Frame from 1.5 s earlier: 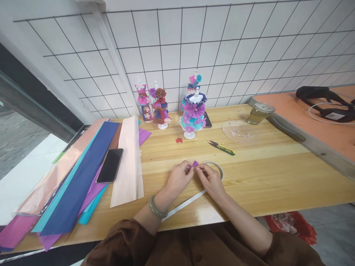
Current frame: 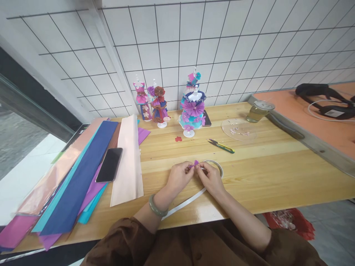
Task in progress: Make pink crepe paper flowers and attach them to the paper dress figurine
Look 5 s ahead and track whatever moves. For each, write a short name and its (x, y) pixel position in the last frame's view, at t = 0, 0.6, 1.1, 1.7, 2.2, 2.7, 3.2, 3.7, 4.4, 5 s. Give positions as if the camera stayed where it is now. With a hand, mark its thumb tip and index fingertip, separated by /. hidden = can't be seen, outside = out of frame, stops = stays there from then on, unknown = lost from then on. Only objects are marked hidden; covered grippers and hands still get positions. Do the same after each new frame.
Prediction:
long white tape strip: (186, 202) (188, 200) (188, 200) (189, 200) (189, 201) (193, 206) stops
right hand: (197, 167)/(196, 170) (199, 165)/(195, 163) (200, 164)/(197, 165) (200, 164)/(198, 166) (200, 164)/(198, 167) (198, 167)/(196, 166) (198, 166)/(196, 167) (198, 167)/(195, 165) (196, 167)/(193, 165) (196, 167)/(194, 163)

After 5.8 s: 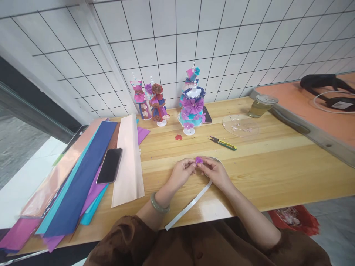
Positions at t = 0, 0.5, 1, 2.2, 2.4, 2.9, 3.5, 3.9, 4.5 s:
right hand: (199, 164)/(195, 160) (199, 166)/(195, 166) (198, 166)/(195, 165) (199, 166)/(196, 165) (198, 165)/(197, 165) (199, 164)/(197, 166) stops

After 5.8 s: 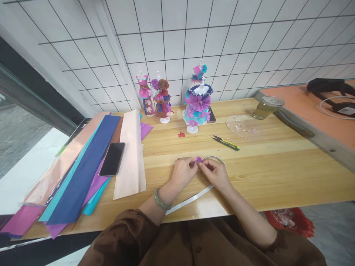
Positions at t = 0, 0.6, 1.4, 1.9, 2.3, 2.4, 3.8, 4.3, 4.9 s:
long white tape strip: (195, 197) (195, 198) (195, 196) (195, 193) (199, 191) (199, 191) (205, 203) (207, 205) (209, 207)
right hand: (200, 165)/(201, 169) (200, 166)/(197, 165) (202, 165)/(198, 165) (202, 166)/(200, 162) (204, 166)/(201, 164) (203, 166)/(201, 164) (198, 170)/(194, 168) (198, 172)/(193, 166) (220, 150)/(216, 148)

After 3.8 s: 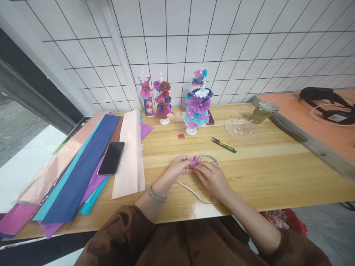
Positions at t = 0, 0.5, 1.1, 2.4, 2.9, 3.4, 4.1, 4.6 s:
small purple-pink crepe paper flower: (195, 161) (196, 160) (195, 158) (199, 162) (199, 163) stops
yellow and black thread snips: (224, 146) (224, 146) (222, 146) (210, 164) (211, 164) (211, 166) stops
long white tape strip: (204, 202) (206, 205) (208, 206) (206, 218) (205, 219) (205, 221) (206, 224) (206, 224)
left hand: (195, 162)/(194, 163) (195, 162)/(194, 163) (198, 164)/(194, 162) (200, 166)/(197, 164) (200, 167)/(197, 165) (199, 167)/(198, 166) stops
right hand: (198, 170)/(194, 168) (198, 173)/(192, 167) (219, 152)/(214, 149) (208, 166)/(206, 167) stops

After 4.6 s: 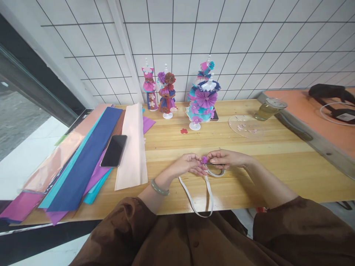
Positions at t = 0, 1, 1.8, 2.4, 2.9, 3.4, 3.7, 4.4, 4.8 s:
small purple-pink crepe paper flower: (204, 160) (197, 153) (184, 143) (192, 147) (189, 144) (191, 149) (193, 150) (191, 147) (191, 146)
yellow and black thread snips: (215, 163) (216, 170) (224, 155) (210, 142) (196, 141) stops
long white tape strip: (207, 216) (208, 208) (210, 185) stops
thin roll of tape: (215, 167) (215, 167) (226, 154) (228, 144) stops
left hand: (203, 163)/(202, 162) (198, 156)/(197, 156) (187, 146)/(186, 146) (193, 151)/(193, 151) (190, 148)/(190, 148) (192, 152)/(192, 154) (193, 151)/(194, 154) (192, 152)/(196, 150) (192, 153)/(195, 147)
right hand: (212, 162)/(207, 165) (213, 176)/(207, 160) (228, 162)/(225, 150) (209, 147)/(206, 139) (194, 147)/(191, 135) (193, 151)/(190, 137) (199, 150)/(193, 137) (194, 147)/(192, 137) (194, 146)/(193, 136)

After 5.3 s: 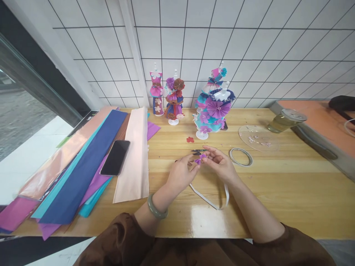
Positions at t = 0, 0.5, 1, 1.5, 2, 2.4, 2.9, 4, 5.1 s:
small purple-pink crepe paper flower: (200, 159) (197, 157) (196, 160) (195, 162) (197, 163) (197, 165) (197, 163) (195, 160) (193, 160)
left hand: (201, 167)/(199, 159) (197, 161)/(197, 163) (200, 164)/(197, 162) (200, 165)/(194, 151) (199, 166)/(195, 151) (200, 167)/(196, 154) (200, 165)/(198, 158) (198, 162)/(198, 160) (195, 159)/(193, 157)
right hand: (204, 159)/(202, 147) (205, 157)/(201, 149) (202, 159)/(200, 159) (200, 162)/(196, 157) (201, 158)/(199, 159) (200, 160)/(197, 163) (202, 159)/(200, 161) (200, 162)/(198, 154) (212, 152)/(206, 147)

